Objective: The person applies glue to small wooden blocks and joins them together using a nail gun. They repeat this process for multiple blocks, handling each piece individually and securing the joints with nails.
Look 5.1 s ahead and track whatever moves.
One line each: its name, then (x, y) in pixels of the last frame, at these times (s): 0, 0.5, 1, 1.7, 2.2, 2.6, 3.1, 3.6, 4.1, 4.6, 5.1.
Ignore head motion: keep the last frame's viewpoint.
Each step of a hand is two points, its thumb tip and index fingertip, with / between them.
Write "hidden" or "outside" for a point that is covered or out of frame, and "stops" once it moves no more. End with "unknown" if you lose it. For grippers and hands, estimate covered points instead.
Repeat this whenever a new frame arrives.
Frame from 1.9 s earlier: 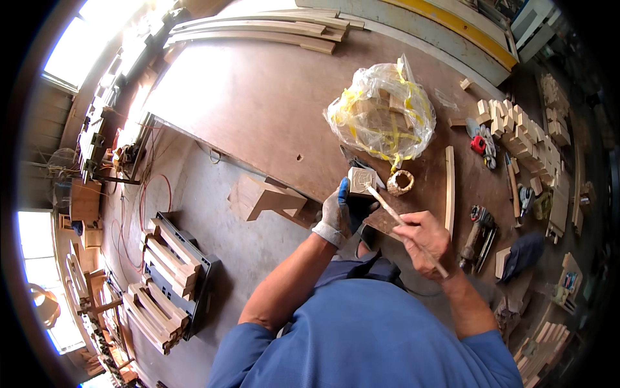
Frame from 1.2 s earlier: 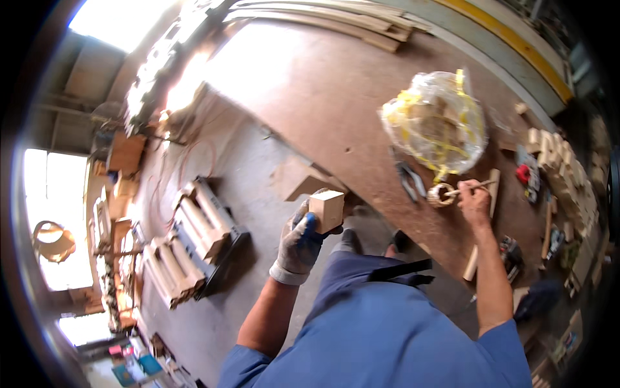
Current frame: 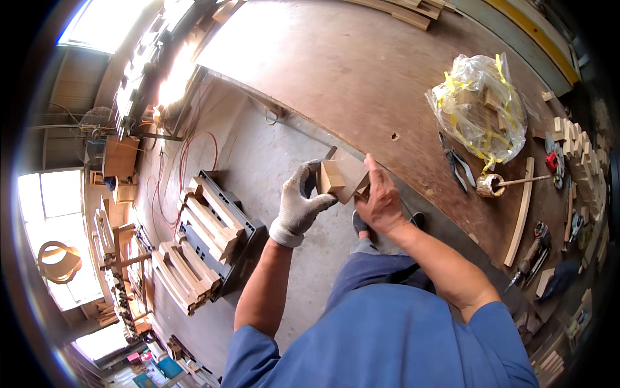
small wooden block: (331, 177) (333, 191) (346, 197) (356, 198) (360, 195) (359, 194) (360, 193) (358, 194) (361, 194) (359, 194) (351, 192)
long wooden piece with blocky ends: (354, 176) (353, 180) (365, 188) (373, 194) (377, 196) (376, 195) (376, 195) (376, 195) (383, 193) (384, 193) (391, 191)
left hand: (338, 198)/(326, 164) (337, 210)/(327, 177) (350, 218)/(343, 182) (352, 212)/(363, 179) (353, 210)/(365, 178) (353, 209)/(365, 178) (351, 209)/(366, 178) (351, 209)/(365, 176) (353, 207)/(367, 176) (351, 206)/(363, 176) (343, 203)/(356, 175)
right hand: (356, 194)/(372, 153) (363, 202)/(364, 153) (361, 209)/(379, 163) (367, 216)/(379, 169) (364, 217)/(380, 169) (366, 217)/(379, 170) (365, 217)/(379, 168) (366, 217)/(379, 168) (423, 246)/(440, 212) (458, 259)/(476, 234) (531, 261)/(538, 261)

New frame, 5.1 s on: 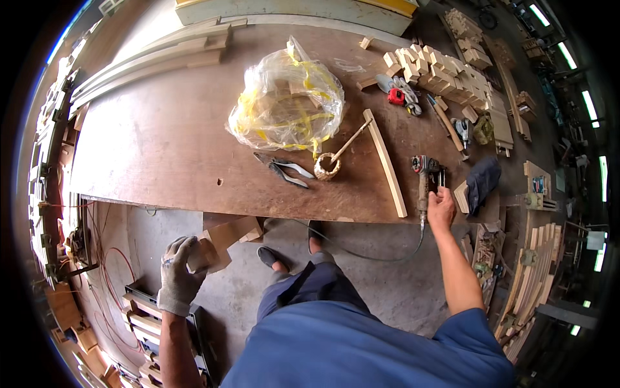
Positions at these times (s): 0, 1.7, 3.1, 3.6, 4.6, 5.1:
gray and red pneumatic nail gun: (428, 181) (234, 246) (222, 255) (222, 240) (210, 241) (218, 240)
right hand: (431, 193)/(439, 188) (279, 254)/(273, 243) (271, 264)/(261, 251) (271, 250)/(267, 237) (263, 243)/(257, 233) (268, 244)/(264, 234)

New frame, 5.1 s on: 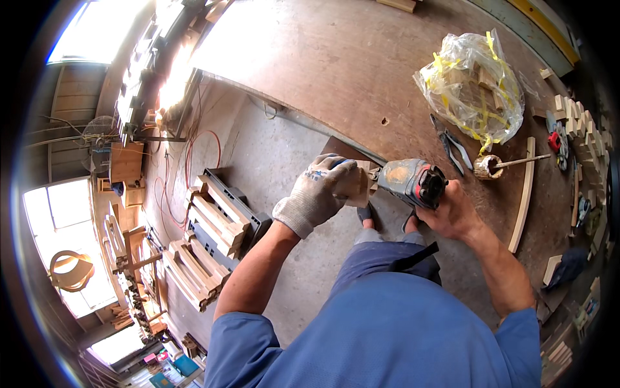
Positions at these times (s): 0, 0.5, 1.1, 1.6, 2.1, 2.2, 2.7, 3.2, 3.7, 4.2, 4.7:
gray and red pneumatic nail gun: (411, 182) (427, 205) (426, 207) (425, 209) (429, 216) (429, 217) (427, 219) (427, 219) (426, 219) (427, 216) (423, 204)
left hand: (342, 197)/(355, 164) (341, 196)/(354, 163) (340, 194)/(354, 164) (346, 196)/(352, 155) (353, 206)/(338, 159) (352, 209)/(341, 161) (352, 211)/(337, 169) (352, 211)/(338, 170) (342, 203)/(344, 161) (346, 207)/(335, 156) (342, 206)/(345, 158)
right hand: (420, 208)/(422, 196) (430, 229)/(430, 213) (431, 230)/(428, 214) (428, 232)/(425, 215) (433, 236)/(425, 219) (432, 237)/(425, 221) (430, 242)/(433, 238) (430, 239)/(431, 234) (430, 240)/(432, 234) (429, 237)/(429, 229) (427, 228)/(420, 212)

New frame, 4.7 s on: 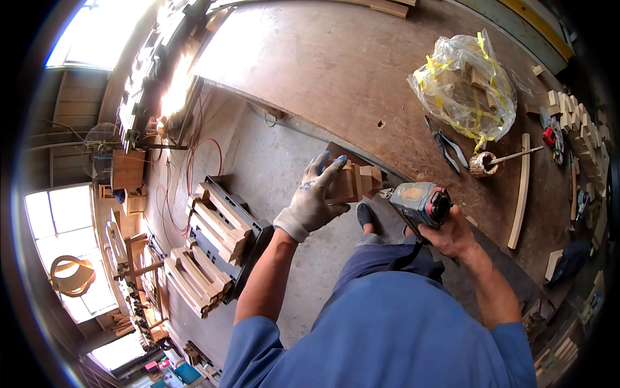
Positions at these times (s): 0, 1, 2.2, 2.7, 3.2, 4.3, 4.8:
small wooden block: (341, 184) (340, 185) hidden (340, 185) (341, 184) (358, 176) (363, 169)
long wooden piece with blocky ends: (363, 180) (360, 176) hidden (361, 181) (361, 180) (342, 180) (342, 181)
gray and red pneumatic nail gun: (419, 203) (399, 194) (399, 193) (396, 176) (397, 174) (451, 196) (442, 186)
right hand: (424, 226)/(418, 210) (406, 232)/(404, 203) (406, 232)/(406, 203) (409, 201)/(408, 191) (408, 203)/(406, 195) (451, 224)/(453, 218) (440, 214)/(443, 210)

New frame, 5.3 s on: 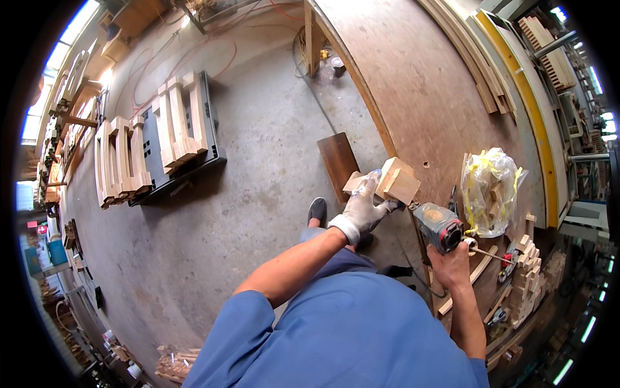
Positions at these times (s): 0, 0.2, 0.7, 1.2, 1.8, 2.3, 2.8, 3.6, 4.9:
small wooden block: (402, 186) (403, 188) (402, 187) (403, 188) (403, 188) (403, 188) (399, 187) (383, 184) (382, 184)
long wooden piece with blocky ends: (376, 179) (377, 180) (377, 178) (377, 179) (377, 179) (376, 179) (381, 178) (396, 190) (397, 191)
gray and red pneumatic nail gun: (438, 227) (446, 228) (448, 229) (448, 233) (453, 234) (448, 232) (440, 236) (427, 233) (433, 234)
left hand: (393, 205)/(378, 174) (394, 205)/(379, 175) (393, 205)/(379, 174) (395, 206)/(379, 176) (395, 204)/(379, 174) (394, 205)/(381, 177) (391, 205)/(378, 172) (376, 183)/(378, 158) (377, 183)/(377, 159)
right hand: (434, 247)/(436, 241) (439, 247)/(442, 240) (438, 248)/(441, 238) (435, 252)/(438, 238) (439, 253)/(442, 242) (431, 252)/(434, 244) (423, 258)/(431, 245) (415, 254)/(430, 245) (428, 255)/(431, 245)

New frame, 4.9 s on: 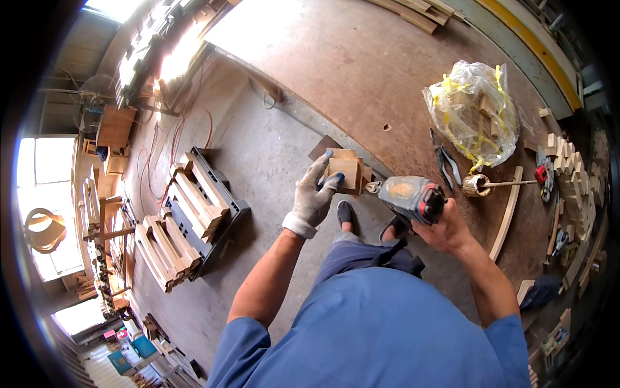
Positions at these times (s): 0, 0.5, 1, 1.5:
small wooden block: (343, 174) (328, 178) (297, 186) (290, 191)
long wooden piece with blocky ends: (361, 173) (357, 179) (335, 182) (330, 182)
gray and red pneumatic nail gun: (411, 199) (477, 228) (497, 215) (492, 215)
left hand: (335, 177)/(327, 155) (322, 180)/(317, 161) (289, 190)/(281, 175) (285, 195)/(277, 180)
right hand: (414, 223)/(414, 211) (470, 247)/(471, 239) (489, 230)/(500, 223) (482, 228)/(499, 217)

